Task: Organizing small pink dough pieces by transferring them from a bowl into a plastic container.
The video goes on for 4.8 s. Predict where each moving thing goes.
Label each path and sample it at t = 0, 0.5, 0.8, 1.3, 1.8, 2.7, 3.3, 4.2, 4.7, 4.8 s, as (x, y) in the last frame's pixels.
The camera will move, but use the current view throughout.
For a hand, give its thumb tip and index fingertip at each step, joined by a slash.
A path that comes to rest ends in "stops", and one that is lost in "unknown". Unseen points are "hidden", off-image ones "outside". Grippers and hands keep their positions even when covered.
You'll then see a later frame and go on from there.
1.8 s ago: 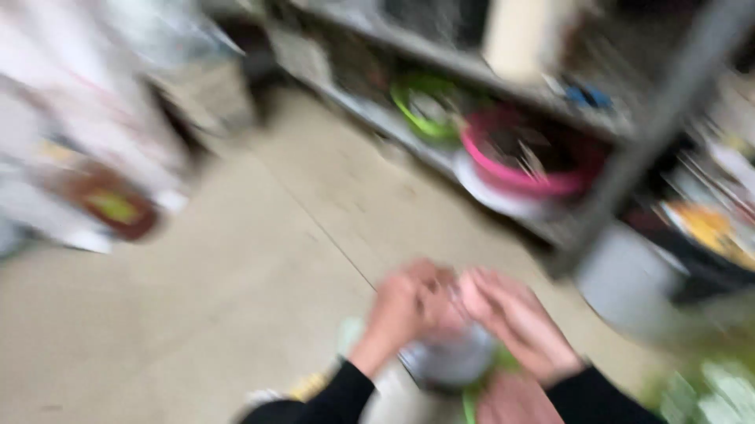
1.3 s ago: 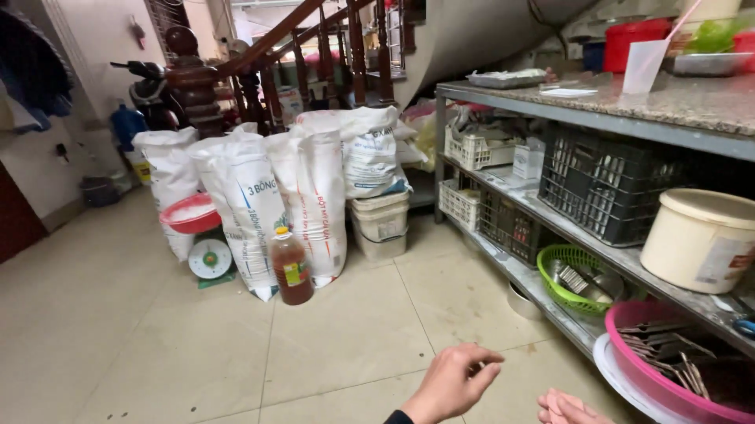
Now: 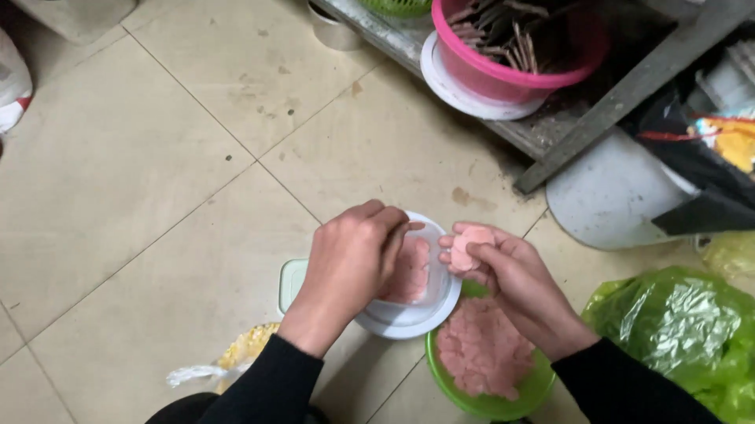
handful of small pink dough pieces: (470, 249) (429, 260) (428, 273) (449, 263) (443, 265) (440, 262) (444, 251) (458, 242) stops
left hand: (405, 226)/(404, 230) (396, 256)/(402, 230) (401, 265)/(405, 251) (387, 252)/(380, 253) (427, 274)/(429, 271) (409, 257)/(407, 260) (409, 259)/(409, 264) (418, 256)/(421, 254) (424, 272)/(424, 264) (414, 263)/(415, 265)
right hand: (472, 246)/(458, 229) (431, 244)/(425, 238) (438, 240)/(413, 247) (460, 236)/(442, 239) (453, 235)/(438, 235) (444, 247)/(437, 233) (453, 246)/(452, 226) (442, 250)/(446, 225) (449, 249)/(450, 227) (448, 248)/(448, 228)

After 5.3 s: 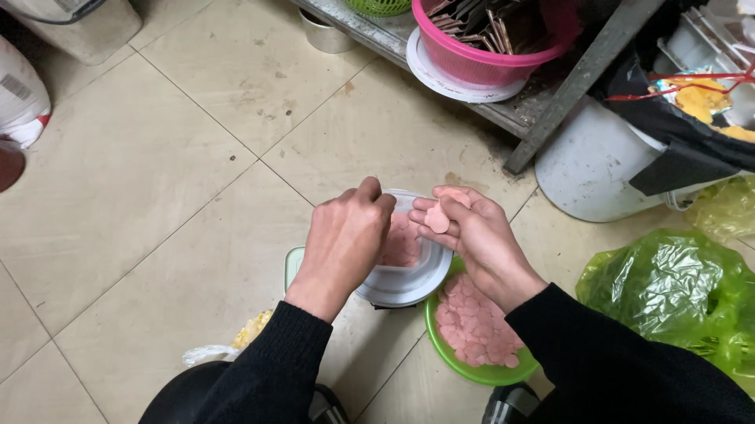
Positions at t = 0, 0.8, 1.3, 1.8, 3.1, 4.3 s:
handful of small pink dough pieces: (444, 212) (439, 204) (439, 203) (429, 199) stops
left hand: (377, 211)/(377, 218) (410, 239)/(410, 225) (386, 221)/(386, 223) (412, 234)/(410, 233) (413, 224)/(404, 222) (400, 212)/(403, 211)
right hand: (449, 196)/(438, 193) (442, 199)/(424, 188) (448, 194)/(435, 186) (432, 195)/(415, 183) (436, 203)/(415, 187) (442, 196)/(421, 181)

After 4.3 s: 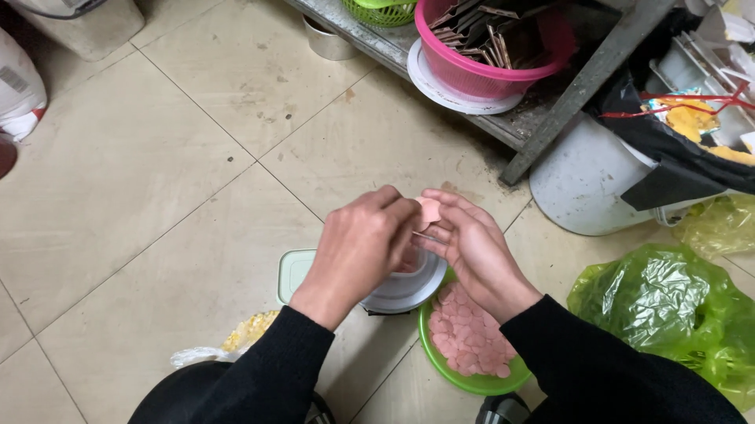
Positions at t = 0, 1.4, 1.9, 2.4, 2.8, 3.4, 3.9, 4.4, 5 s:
handful of small pink dough pieces: (428, 211) (427, 216) (422, 219) (417, 228) (425, 212) (427, 210) (435, 209) (423, 204) (428, 202)
left hand: (405, 219)/(408, 218) (403, 219)/(401, 223) (402, 217)/(411, 202) (402, 229)/(401, 223) (410, 217)/(405, 226) (409, 223)/(407, 215) (396, 211)/(404, 201) (402, 209)/(406, 209) (397, 203)/(404, 205)
right hand: (445, 205)/(425, 190) (447, 210)/(425, 194) (448, 206)/(420, 195) (441, 200)/(404, 209) (437, 208)/(426, 196) (441, 206)/(437, 182) (447, 207)/(438, 197) stops

